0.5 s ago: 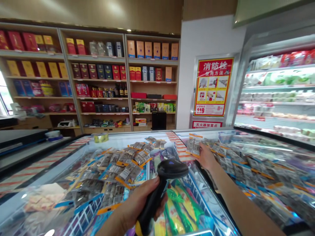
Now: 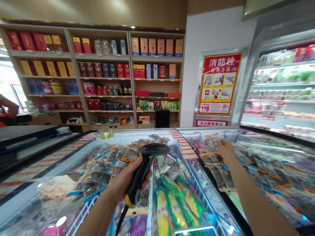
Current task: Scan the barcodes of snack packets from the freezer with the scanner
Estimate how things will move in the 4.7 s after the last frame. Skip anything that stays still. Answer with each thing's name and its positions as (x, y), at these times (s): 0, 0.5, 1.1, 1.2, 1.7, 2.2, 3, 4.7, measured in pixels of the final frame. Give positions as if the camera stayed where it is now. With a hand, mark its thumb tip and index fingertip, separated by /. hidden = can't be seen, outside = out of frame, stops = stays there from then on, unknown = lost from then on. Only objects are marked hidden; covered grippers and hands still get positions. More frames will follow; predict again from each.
black and yellow barcode scanner: (143, 169) (124, 172) (116, 178) (122, 176) (146, 188) (150, 193) (164, 187) (137, 169)
clear snack packet with orange edges: hidden (137, 200) (144, 199) (159, 184) (183, 152) (184, 153) (199, 150) hidden
left hand: (144, 158)/(151, 169) (127, 159)/(136, 169) (119, 165)/(128, 174) (125, 163)/(132, 174) (154, 176)/(155, 188) (153, 180)/(158, 193) (167, 172)/(172, 186) (143, 156)/(147, 169)

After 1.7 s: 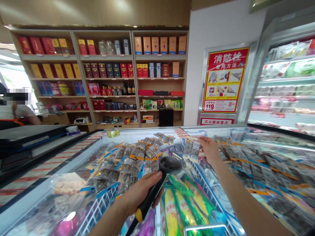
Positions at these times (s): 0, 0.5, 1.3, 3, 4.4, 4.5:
black and yellow barcode scanner: (157, 184) (161, 189) (174, 183) (147, 165) (162, 175) (161, 175)
clear snack packet with orange edges: (191, 149) (193, 150) (208, 147) hidden hidden hidden
clear snack packet with orange edges: hidden hidden hidden (173, 139) (196, 140) (197, 140)
left hand: (163, 172)/(165, 184) (163, 176)/(168, 189) (177, 169)/(183, 183) (152, 153)/(156, 166) (167, 161)/(172, 173) (166, 161)/(171, 173)
right hand: (198, 140)/(198, 138) (200, 140)/(200, 139) (214, 137)/(215, 137) (174, 138)/(176, 138) (198, 141)/(197, 139) (198, 141)/(199, 140)

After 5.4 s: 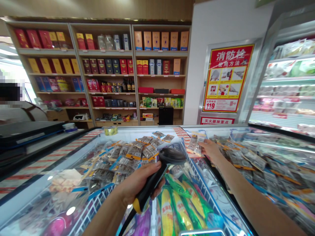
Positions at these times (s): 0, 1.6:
black and yellow barcode scanner: (156, 176) (142, 166)
left hand: (160, 163)/(164, 175) (147, 152)/(152, 164)

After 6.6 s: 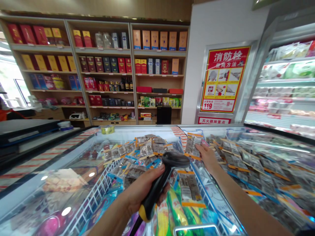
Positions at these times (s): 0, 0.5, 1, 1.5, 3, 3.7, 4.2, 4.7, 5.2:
black and yellow barcode scanner: (159, 182) (155, 178) (150, 176) (147, 175) (156, 183) (158, 184) (157, 185) (154, 183) (151, 172)
clear snack packet with orange edges: (193, 146) (238, 144) hidden hidden hidden hidden hidden hidden hidden
clear snack packet with orange edges: (190, 187) (190, 187) (190, 187) (191, 189) (188, 152) (195, 150) (197, 150) (199, 149) hidden
left hand: (164, 165)/(172, 178) (159, 161)/(168, 173) (156, 162)/(158, 173) (154, 161)/(155, 174) (164, 168)/(165, 184) (165, 167)/(168, 183) (163, 166)/(170, 181) (159, 165)/(168, 179) (153, 158)/(157, 171)
right hand: (195, 145)/(193, 146) (242, 140)/(241, 144) (199, 157)/(203, 160) (189, 174)/(191, 174) (190, 149)/(187, 147) (193, 148)/(191, 145) (196, 147)/(192, 143) (197, 146)/(195, 142) unknown

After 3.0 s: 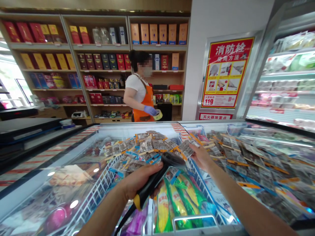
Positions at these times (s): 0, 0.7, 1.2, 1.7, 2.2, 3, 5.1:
black and yellow barcode scanner: (155, 177) (157, 177) (156, 178) (153, 176) (150, 167) (140, 161) (143, 162)
clear snack packet with orange edges: (187, 147) (194, 145) (195, 145) (197, 144) hidden hidden hidden
left hand: (162, 162)/(164, 177) (163, 162)/(167, 177) (161, 161)/(168, 175) (157, 160)/(167, 173) (152, 153)/(156, 165) (144, 149)/(148, 162) (147, 149)/(154, 160)
right hand: (189, 144)/(187, 142) (193, 143)/(190, 141) (195, 142)/(192, 138) (197, 141)/(194, 138) unknown

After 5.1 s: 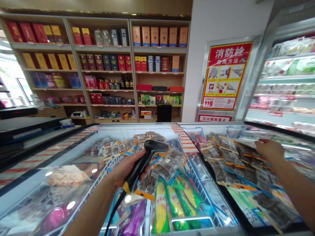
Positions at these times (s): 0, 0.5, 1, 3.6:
black and yellow barcode scanner: (142, 163) (153, 151) (150, 157) (158, 165)
clear snack packet with orange edges: hidden (174, 157) (182, 155) hidden
left hand: (146, 150)/(152, 161) (155, 138)/(163, 148) (154, 144)/(159, 156) (164, 152)/(167, 166)

